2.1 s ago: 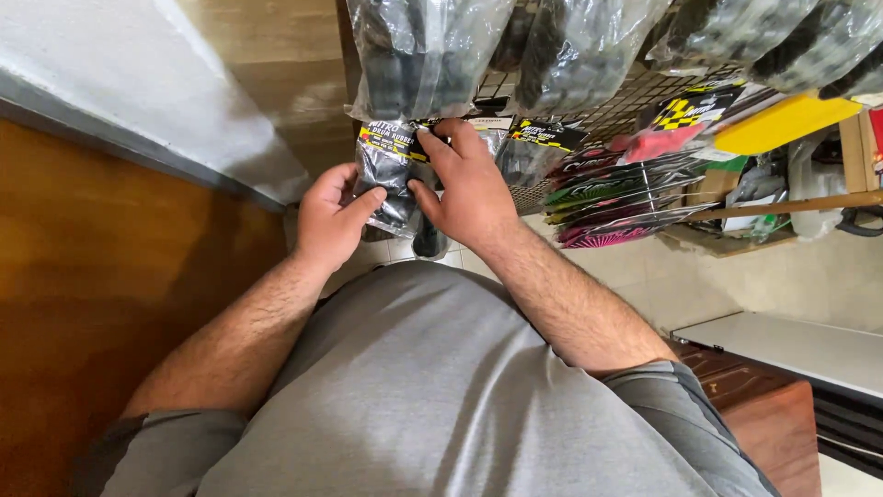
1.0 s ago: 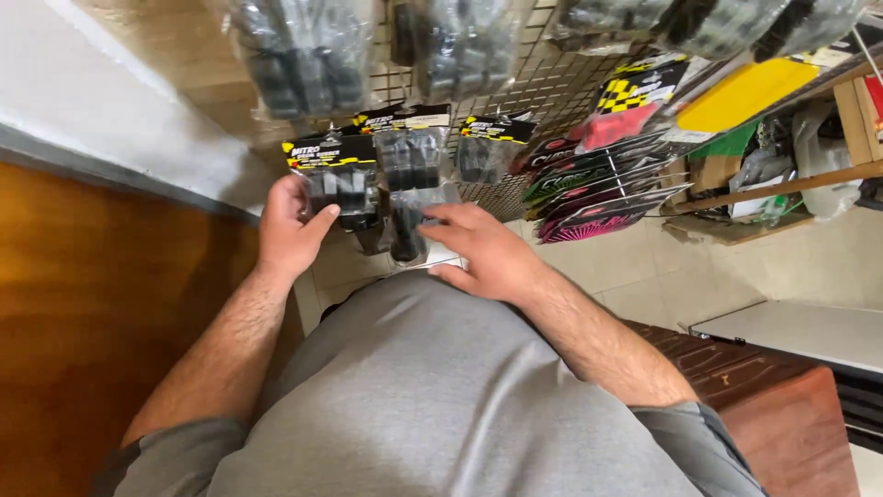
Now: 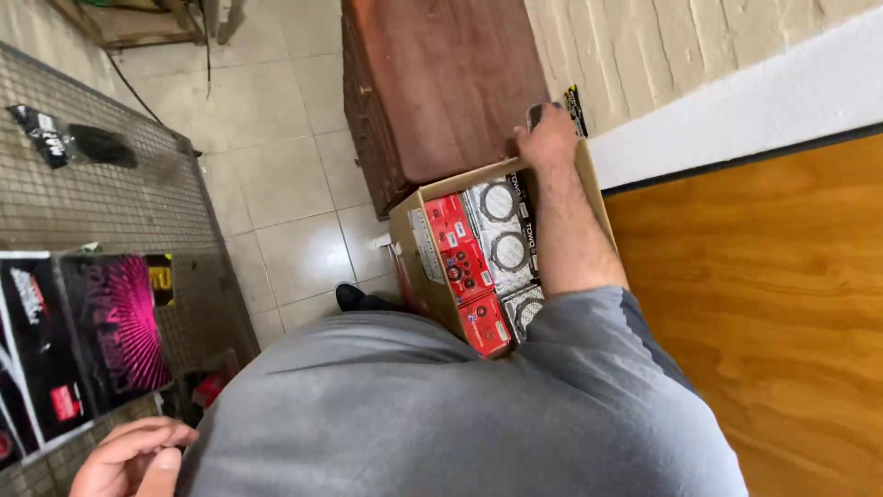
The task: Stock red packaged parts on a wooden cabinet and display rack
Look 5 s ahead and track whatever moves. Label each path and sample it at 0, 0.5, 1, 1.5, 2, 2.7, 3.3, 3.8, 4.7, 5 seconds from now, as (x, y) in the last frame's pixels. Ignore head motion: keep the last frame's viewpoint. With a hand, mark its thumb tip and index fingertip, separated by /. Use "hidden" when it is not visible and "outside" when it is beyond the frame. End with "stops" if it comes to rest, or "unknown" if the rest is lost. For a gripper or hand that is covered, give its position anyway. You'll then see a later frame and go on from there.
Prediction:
Nitro drum rubber packet with barcode: (557, 115) (491, 89) (411, 103) (114, 436) outside outside outside outside outside outside
left hand: (177, 447)/(174, 433) (204, 396)/(205, 386) (190, 408)/(193, 396) (98, 422)/(60, 379) outside outside outside outside outside outside
right hand: (515, 129)/(542, 117) (474, 128)/(478, 97) (429, 141)/(421, 122) (255, 393)/(254, 384) outside outside outside outside outside outside

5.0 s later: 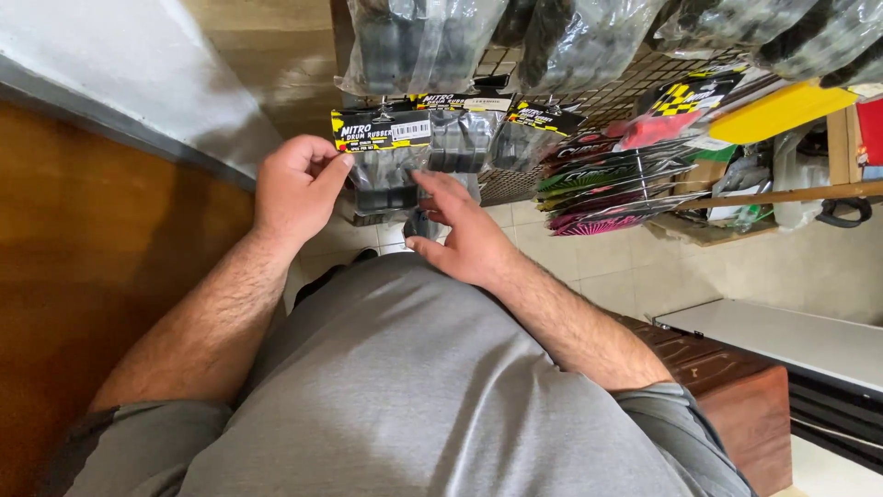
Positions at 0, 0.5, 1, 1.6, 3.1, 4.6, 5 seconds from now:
red multi-seal kit blister card: (556, 461) (556, 461) (556, 461) (556, 461) (536, 439) (725, 489) outside
left hand: (343, 158)/(337, 157) (476, 272)/(474, 267) (546, 319)/(549, 315) (642, 458)/(640, 455) (680, 445)/(675, 455) (735, 469)/(725, 467) (681, 488)/(681, 488)
right hand: (411, 244)/(416, 172) (460, 270)/(461, 253) (555, 402)/(561, 395) (525, 493)/(530, 491) (534, 455)/(523, 477) (675, 471)/(671, 479) (668, 459)/(663, 464)

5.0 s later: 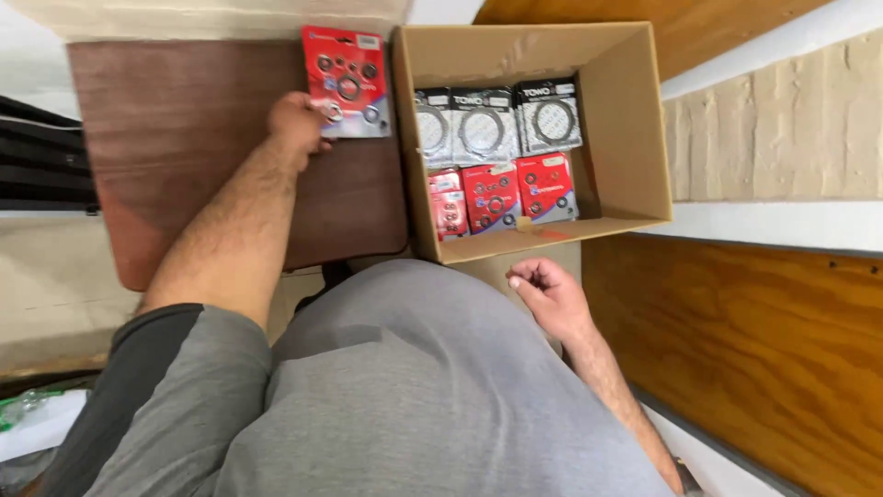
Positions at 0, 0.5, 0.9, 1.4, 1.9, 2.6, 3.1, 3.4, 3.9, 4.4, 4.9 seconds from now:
red multi-seal kit blister card: (493, 199) (493, 199) (493, 199) (492, 198) (506, 169) (350, 93) (384, 83) stops
red Catimoto four-seal blister card: (546, 189) (546, 189) (546, 189) (546, 189) (546, 189) (546, 189) (546, 189) (546, 189) (555, 183) (557, 176) (533, 168)
left hand: (331, 113)/(326, 108) (358, 150)/(350, 141) (423, 246)/(419, 232) (430, 244)/(425, 231) (453, 225)/(450, 193) (326, 137)/(326, 136) (332, 149)/(319, 144) (385, 231)/(382, 225) (403, 266)/(400, 259) (487, 227)/(478, 205) (493, 210)/(495, 179)
right hand: (512, 280)/(513, 270) (522, 188)/(526, 173) (496, 179)/(497, 170) (508, 183)/(512, 178) (555, 161)/(556, 148) (539, 246)/(538, 237) (568, 184)/(567, 176) (544, 191)/(540, 180) (551, 210)/(538, 207) (561, 192)/(549, 183) (507, 231)/(497, 209)

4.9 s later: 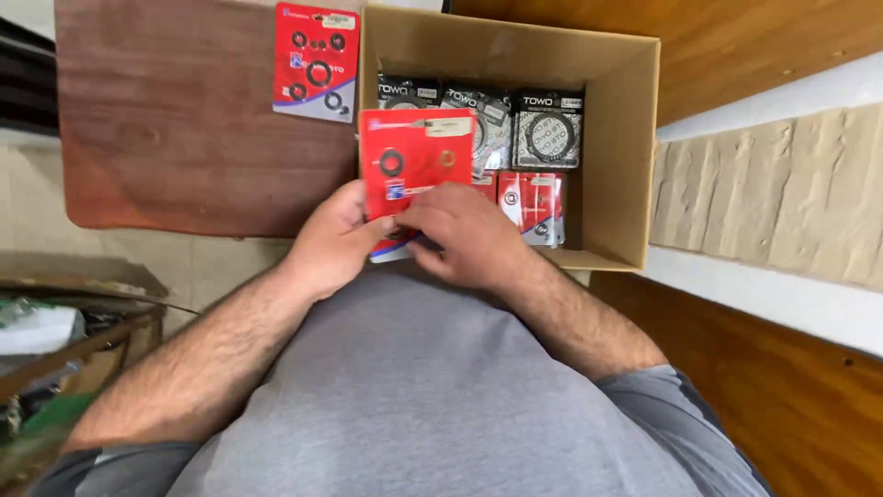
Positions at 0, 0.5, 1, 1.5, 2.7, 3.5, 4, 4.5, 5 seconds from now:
red Catimoto four-seal blister card: (417, 179) (296, 98) (318, 78) (317, 65) stops
red Catimoto four-seal blister card: (531, 208) (531, 208) (531, 208) (531, 208) (552, 179) (301, 109) (319, 72) (322, 83) (322, 83)
left hand: (397, 218)/(405, 186) (282, 117)/(281, 103) (320, 143)/(306, 99) (333, 137)/(329, 106) (405, 222)/(404, 195) (270, 146)/(279, 145) (298, 100)/(289, 109) (311, 185)/(312, 182) (350, 258)/(347, 244)
right hand: (408, 244)/(398, 218) (442, 282)/(439, 276) (459, 299)/(457, 294) (534, 227)/(538, 225) (571, 175)/(578, 158) (467, 267)/(471, 248) (549, 243)/(553, 242) (503, 189)/(505, 180) (480, 208)/(492, 207)

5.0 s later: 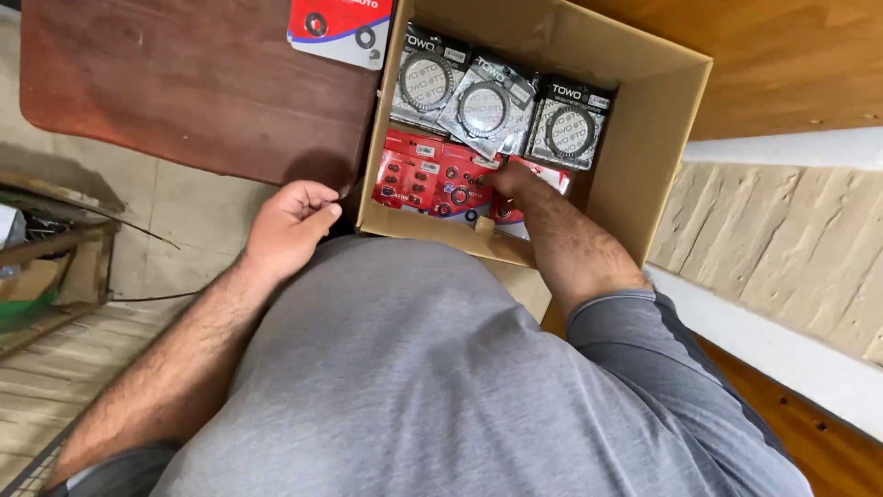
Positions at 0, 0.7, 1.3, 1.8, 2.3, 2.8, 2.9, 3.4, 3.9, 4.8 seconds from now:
red Catimoto four-seal blister card: outside outside outside outside outside (337, 6) (324, 12) (296, 111) (315, 124) (319, 125)
red Catimoto four-seal blister card: (341, 17) (341, 17) (312, 15) (289, 121) (245, 118) (245, 118) (245, 118) (245, 118) hidden hidden
red multi-seal kit blister card: (465, 186) (507, 188) (512, 182) (458, 174) (437, 141) (463, 182) (464, 179) (446, 166) (437, 153) (274, 42)
left hand: (334, 209)/(333, 194) (312, 118)/(296, 86) (312, 95)/(312, 68) (296, 184)/(300, 158) (304, 95)/(302, 62) (309, 69)/(313, 32) (303, 80)/(301, 48) (287, 171)/(275, 168) (309, 172)/(303, 176) (245, 74)/(248, 67)
right hand: (479, 180)/(491, 182) (534, 199)/(535, 198) (547, 220)/(552, 216) (513, 191)/(523, 196) (504, 168)/(517, 181) (519, 215)/(529, 222) (519, 214)/(530, 219) (498, 187)/(511, 197) (493, 178)/(505, 185) (416, 224)/(423, 210)

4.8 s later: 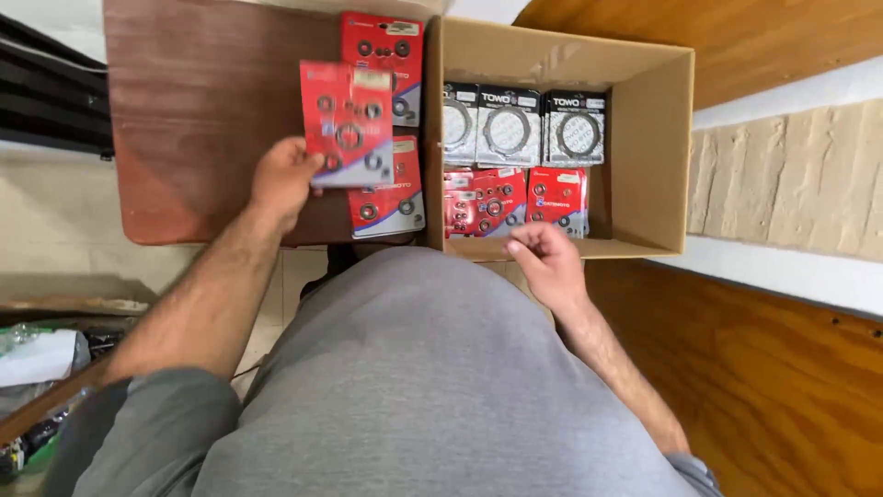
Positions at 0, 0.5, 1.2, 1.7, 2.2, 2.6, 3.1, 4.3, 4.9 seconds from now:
red multi-seal kit blister card: (348, 124) (376, 74) (396, 98) stops
red Catimoto four-seal blister card: (557, 202) (557, 202) (557, 202) (552, 196) (545, 199) (541, 198) (536, 199) (376, 189) (385, 190)
left hand: (322, 156)/(321, 150) (347, 87)/(330, 86) (397, 256)/(393, 251) (420, 239)/(415, 224) (419, 255)/(416, 240) (409, 259)/(405, 243) (406, 261)/(401, 247) (346, 211)/(351, 214) (353, 204)/(343, 207)
right hand: (508, 243)/(512, 230) (623, 223)/(625, 220) (563, 202)/(575, 172) (573, 195)/(576, 188) (552, 204)/(557, 180) (551, 201)/(566, 183) (553, 189)/(566, 175) (531, 190)/(534, 171) (579, 200)/(587, 201)

